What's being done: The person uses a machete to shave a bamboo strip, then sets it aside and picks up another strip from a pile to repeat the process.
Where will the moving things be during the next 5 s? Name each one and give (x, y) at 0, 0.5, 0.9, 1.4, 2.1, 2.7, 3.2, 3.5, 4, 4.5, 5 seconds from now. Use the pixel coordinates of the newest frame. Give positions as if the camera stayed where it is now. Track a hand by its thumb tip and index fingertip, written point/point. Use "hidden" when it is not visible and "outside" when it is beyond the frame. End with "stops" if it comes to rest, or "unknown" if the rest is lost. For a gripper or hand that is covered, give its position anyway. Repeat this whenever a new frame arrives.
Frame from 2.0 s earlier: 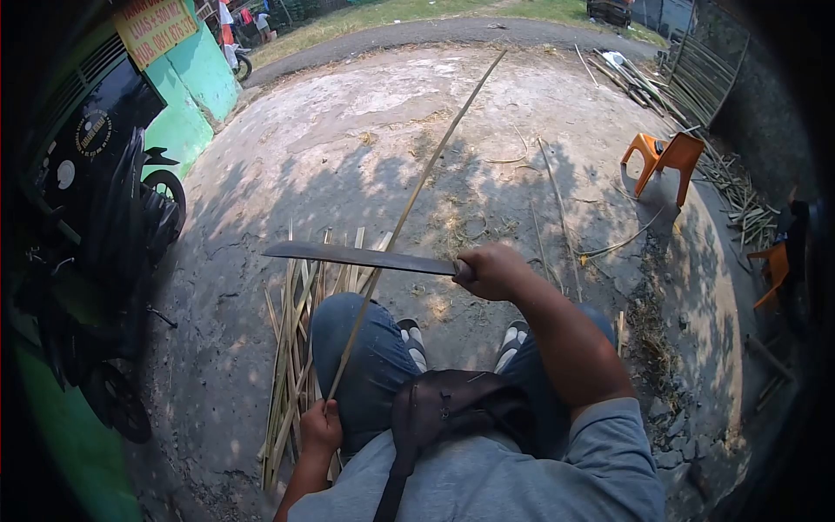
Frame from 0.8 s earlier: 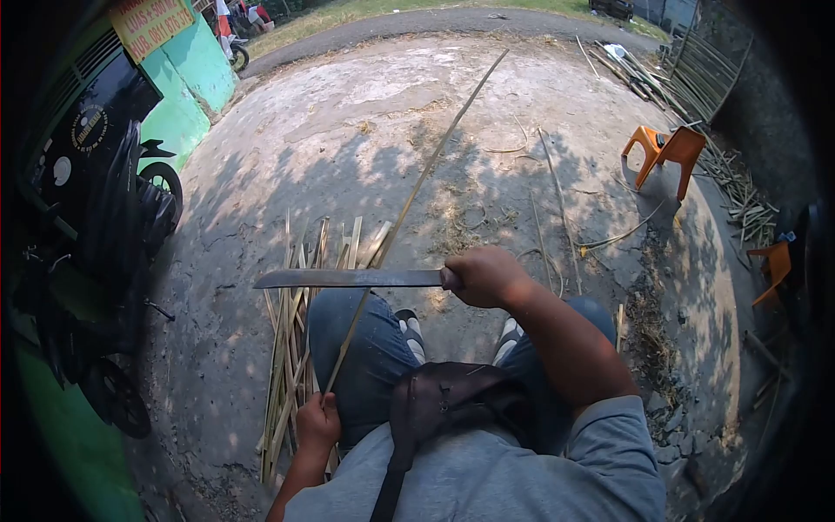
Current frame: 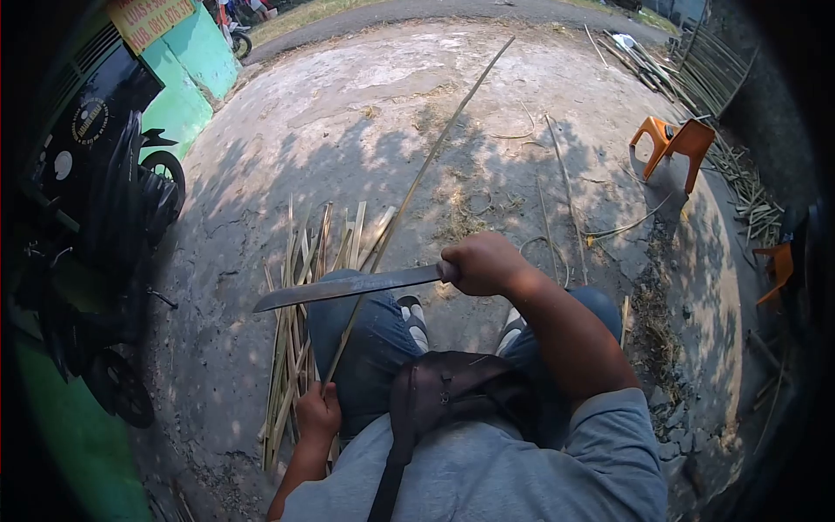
long steel machete: (367, 283) (371, 251) (373, 270) (391, 203) (391, 210) (402, 194) (362, 291) (376, 266) (366, 261) (387, 212) (369, 276)
right hand: (453, 270)/(457, 267) (458, 265)/(462, 262) (463, 258)/(467, 259) (469, 249)/(476, 245) (468, 251)/(472, 248) (477, 235)/(486, 234) (452, 280)/(453, 276) (465, 257)/(471, 260) (450, 266)/(459, 265) (468, 242)/(474, 244) (458, 265)/(463, 263)

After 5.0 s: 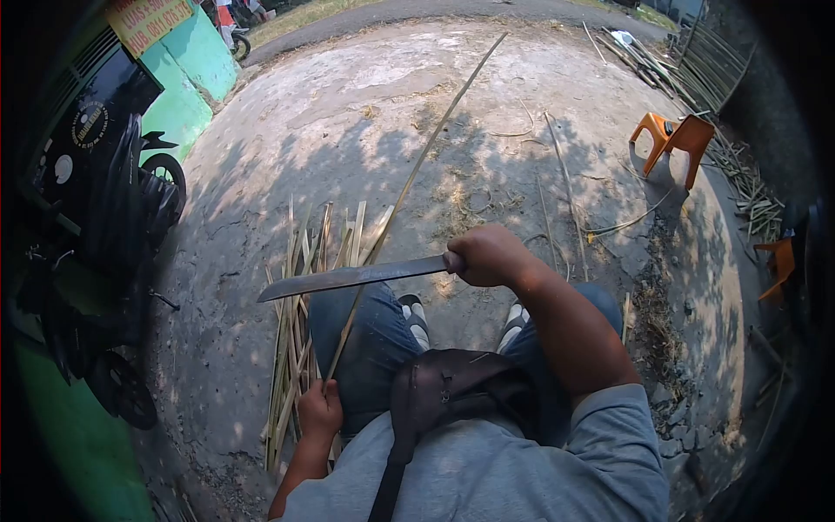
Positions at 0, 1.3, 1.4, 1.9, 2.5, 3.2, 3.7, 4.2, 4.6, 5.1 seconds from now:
long steel machete: (368, 274) (370, 256) (370, 256) (368, 255) (363, 280) (386, 203) (381, 220) (369, 252) (365, 261) (376, 228)
long thin bamboo strip: (401, 200) (399, 197) (398, 196) (397, 196) (401, 208) (399, 216) (406, 211) (414, 206) (418, 204) (411, 205)
right hand: (457, 262)/(462, 260) (458, 258)/(465, 259) (459, 256)/(465, 258) (458, 260)/(466, 258) (453, 269)/(457, 266) (465, 240)/(467, 238) (464, 241)/(468, 242) (455, 250)/(463, 252) (451, 266)/(457, 264) (459, 252)/(463, 254)

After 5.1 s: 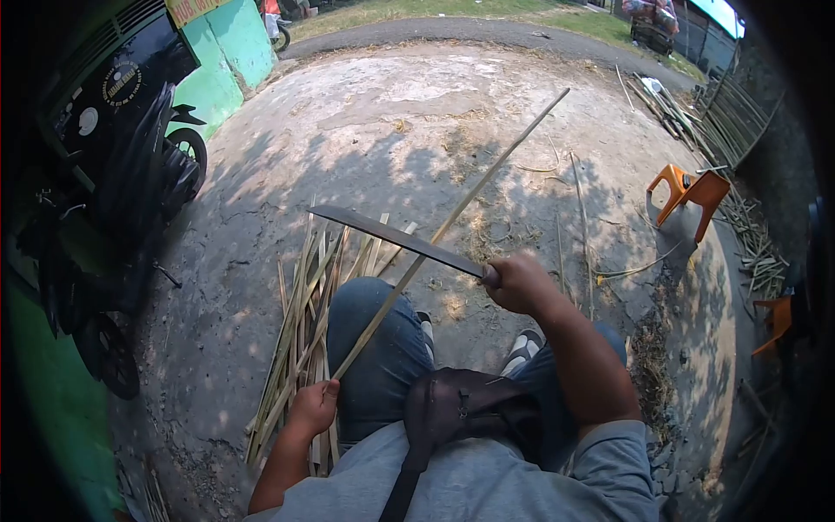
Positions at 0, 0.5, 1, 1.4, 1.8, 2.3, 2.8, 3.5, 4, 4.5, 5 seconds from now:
long steel machete: (412, 243) (401, 261) (405, 246) (402, 271) (429, 218) (434, 214) (393, 274) (408, 239) (388, 295) (407, 240) (405, 250)
long thin bamboo strip: (446, 226) (441, 225) (437, 229) (448, 236) (443, 236) (437, 246) (437, 245) (437, 239) (442, 240) (441, 237) (434, 233)
right hand: (489, 277)/(491, 280) (484, 274)/(489, 274) (484, 270)/(488, 272) (490, 282)/(494, 283) (494, 272)/(498, 269) (502, 263)/(505, 261) (481, 285)/(484, 283) (490, 265)/(495, 267) (478, 293)/(482, 293) (484, 287)/(489, 283) (489, 274)/(492, 273)

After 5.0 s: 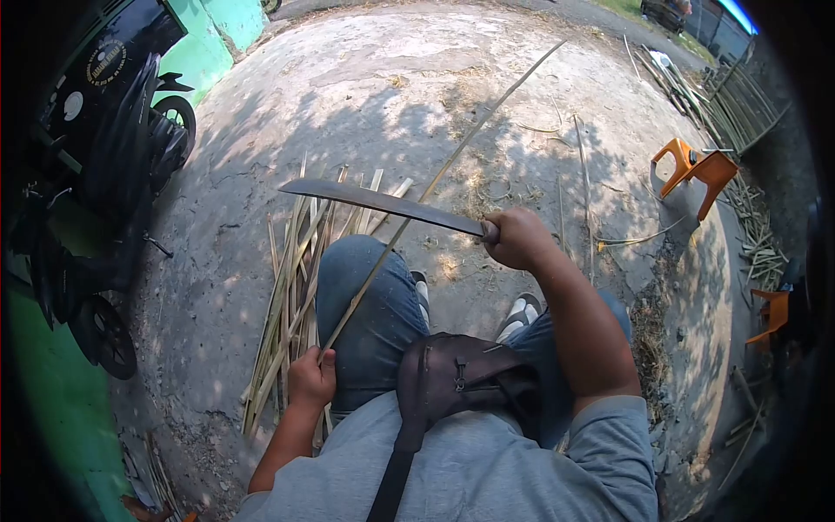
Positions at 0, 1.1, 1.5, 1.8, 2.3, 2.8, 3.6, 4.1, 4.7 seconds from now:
long steel machete: (398, 206) (382, 242) (376, 244) (416, 192) (384, 242) (369, 249) (371, 252) (369, 282) (363, 294)
long thin bamboo strip: (431, 188) (438, 182) (430, 185) (431, 188) (437, 172) (430, 178) (427, 184) (440, 176) (440, 175)
right hand: (490, 234)/(493, 233) (475, 252)/(483, 254) (472, 241)/(478, 244) (499, 234)/(500, 235) (479, 243)/(485, 245) (466, 255)/(474, 258) (471, 252)/(473, 251) (464, 270)/(466, 267) (455, 278)/(460, 274)

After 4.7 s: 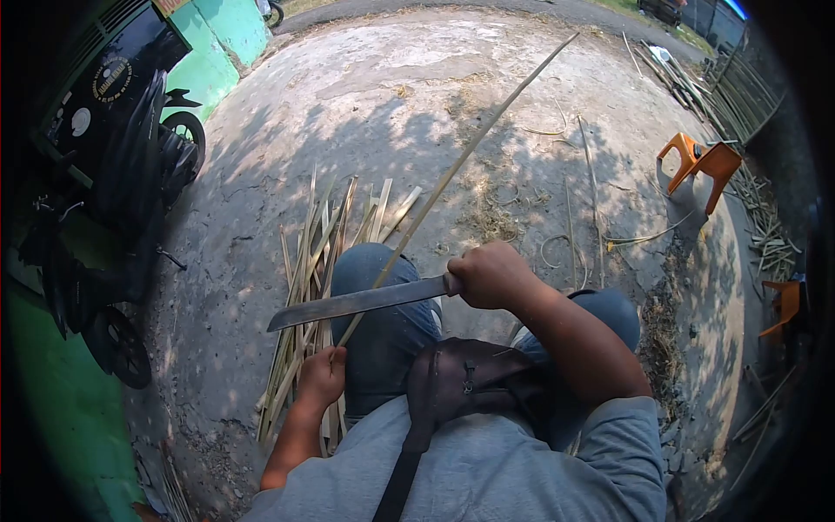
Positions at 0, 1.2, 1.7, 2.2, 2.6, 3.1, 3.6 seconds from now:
long steel machete: (374, 299) (373, 303) (381, 268) (404, 200) (385, 264) (375, 285) (378, 278)
right hand: (463, 281)/(469, 277) (460, 284)/(465, 281) (469, 264)/(475, 265) (491, 236)/(492, 237) (474, 258)/(480, 258) (463, 268)/(469, 267) (469, 266)/(474, 264)

